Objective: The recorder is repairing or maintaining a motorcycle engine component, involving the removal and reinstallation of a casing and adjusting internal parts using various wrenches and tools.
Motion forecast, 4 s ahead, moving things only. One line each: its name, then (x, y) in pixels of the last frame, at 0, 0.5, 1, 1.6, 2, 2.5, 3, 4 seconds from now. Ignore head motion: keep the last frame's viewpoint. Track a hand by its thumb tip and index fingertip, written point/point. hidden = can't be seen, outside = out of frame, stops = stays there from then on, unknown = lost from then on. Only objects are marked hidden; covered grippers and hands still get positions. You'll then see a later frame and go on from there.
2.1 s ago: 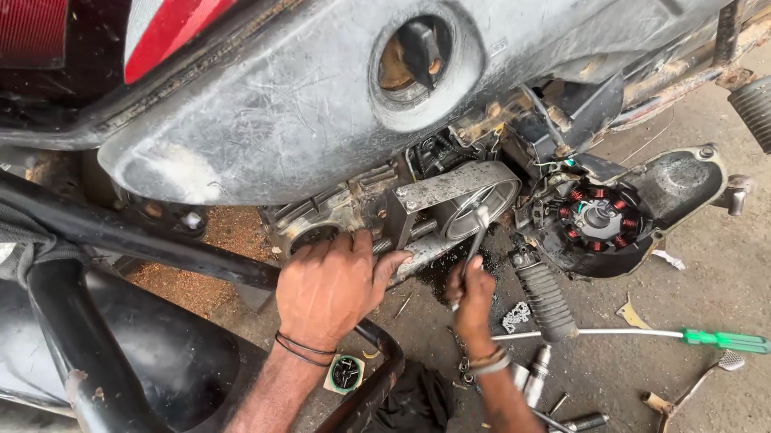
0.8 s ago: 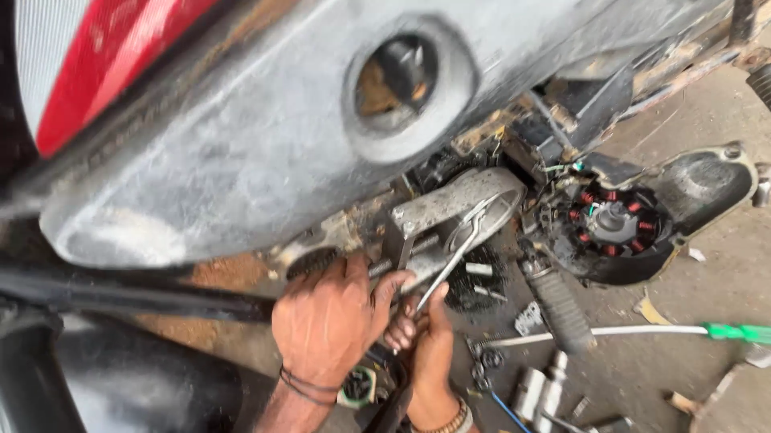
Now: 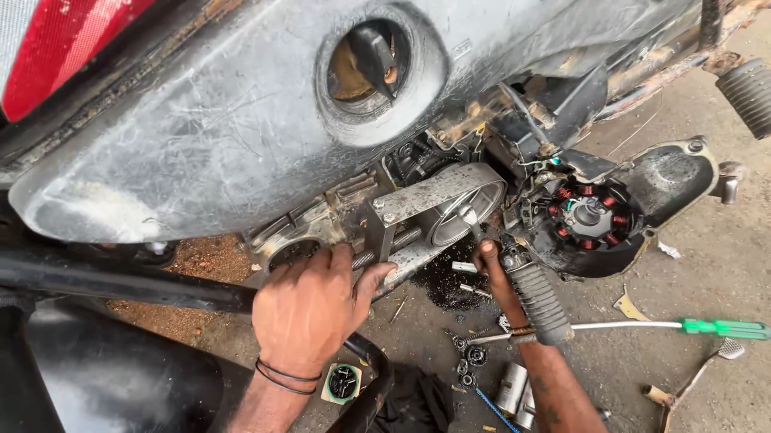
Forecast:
silver ring wrench: (482, 241) (467, 247) (424, 269) (475, 248) (486, 234) (459, 246) (433, 271) (468, 242)
right hand: (490, 245)/(480, 262) (475, 253)/(465, 284) (434, 279)/(402, 313) (484, 256)/(468, 282) (485, 245)/(482, 262) (464, 251)/(449, 280) (453, 277)/(420, 304) (476, 246)/(465, 273)

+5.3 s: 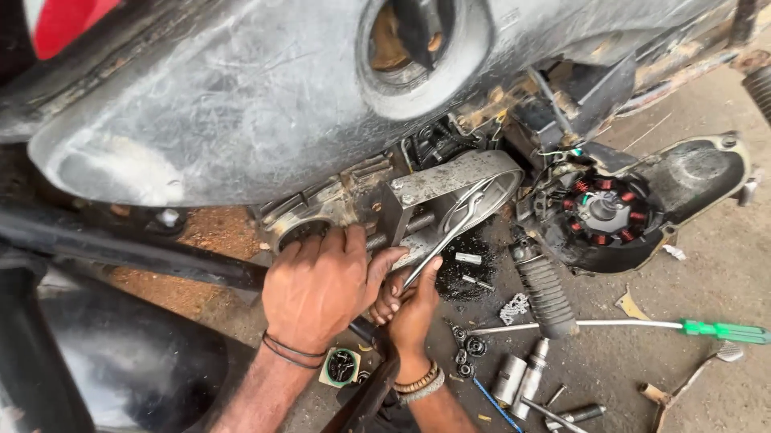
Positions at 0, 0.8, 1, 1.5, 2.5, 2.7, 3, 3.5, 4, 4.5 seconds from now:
silver ring wrench: (429, 257) (467, 243) (482, 240) (475, 235) (479, 237) (485, 238) (477, 239) (435, 258) (471, 247) (481, 241)
right hand: (445, 259)/(403, 290) (475, 255)/(453, 285) (492, 246)/(481, 276) (479, 246)/(463, 273) (487, 248)/(470, 272) (493, 248)/(480, 273) (482, 246)/(468, 272) (450, 262)/(415, 300) (483, 254)/(460, 280) (486, 244)/(474, 271)

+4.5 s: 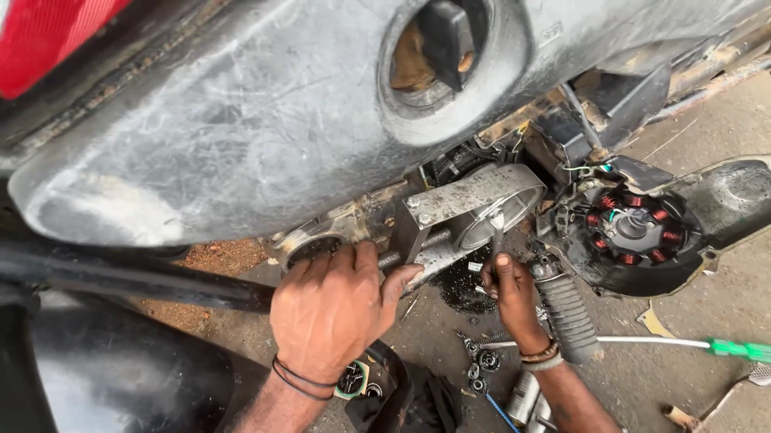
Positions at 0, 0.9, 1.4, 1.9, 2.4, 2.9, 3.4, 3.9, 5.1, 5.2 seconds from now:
silver ring wrench: (496, 253) (451, 265) (491, 258) (504, 251) (504, 242) (496, 246) (496, 243) (492, 248) (473, 251) (480, 250)
left hand: (414, 269)/(361, 264) (408, 259)/(356, 265) (419, 271)/(362, 265) (419, 272)/(362, 267) (409, 282)/(346, 271) (411, 266)/(341, 278) (406, 277)/(345, 269) (411, 268)/(347, 274) (419, 252)/(356, 264) (418, 252)/(354, 267)
right hand: (502, 257)/(489, 284) (467, 267)/(441, 308) (496, 262)/(477, 288) (511, 257)/(498, 284) (511, 247)/(494, 273) (497, 256)/(488, 266) (495, 259)/(485, 268) (488, 266)/(471, 284) (484, 268)/(461, 294) (483, 273)/(459, 299)

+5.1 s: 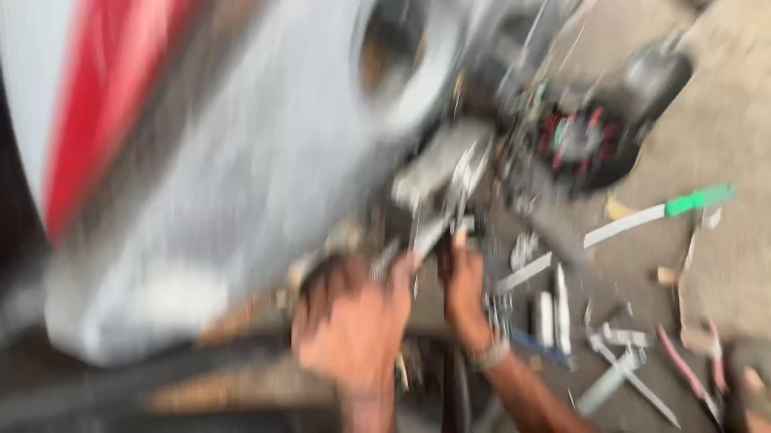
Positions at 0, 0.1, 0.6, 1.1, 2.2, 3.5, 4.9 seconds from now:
silver ring wrench: (457, 226) (458, 228) (466, 231) (475, 249) (505, 368) stops
metal band flywheel holder with knurled handle: (413, 220) (414, 222) (444, 220) (437, 232) (459, 193) (436, 191) (446, 202)
left hand: (412, 244)/(358, 273) (411, 244)/(357, 277) (414, 268)/(385, 257) (419, 274)/(383, 253) (374, 389)/(312, 342) (329, 302)/(300, 273) (310, 335)/(273, 344)
right hand: (470, 238)/(457, 268) (471, 243)/(456, 273) (483, 241)/(468, 265) (499, 260)/(479, 291) (331, 282)/(351, 262) (352, 290)/(346, 266) (337, 305)/(352, 265)

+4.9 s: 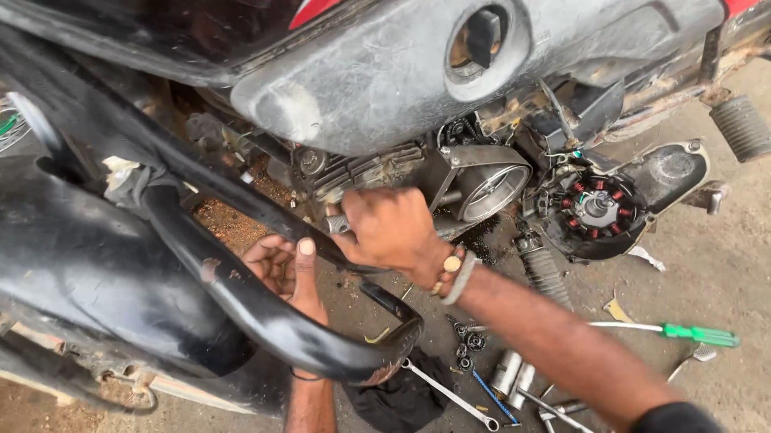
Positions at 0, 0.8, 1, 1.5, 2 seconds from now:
metal band flywheel holder with knurled handle: (445, 188) (440, 192) (445, 191) (448, 213) (444, 200)
left hand: (308, 241)/(279, 237) (331, 258)/(326, 231) (338, 254)/(338, 222) (362, 250)/(348, 235) (370, 238)/(340, 223)
right hand: (335, 232)/(357, 208) (341, 253)/(354, 237) (357, 240)/(368, 235) (475, 263)/(468, 256) (387, 246)/(378, 226)

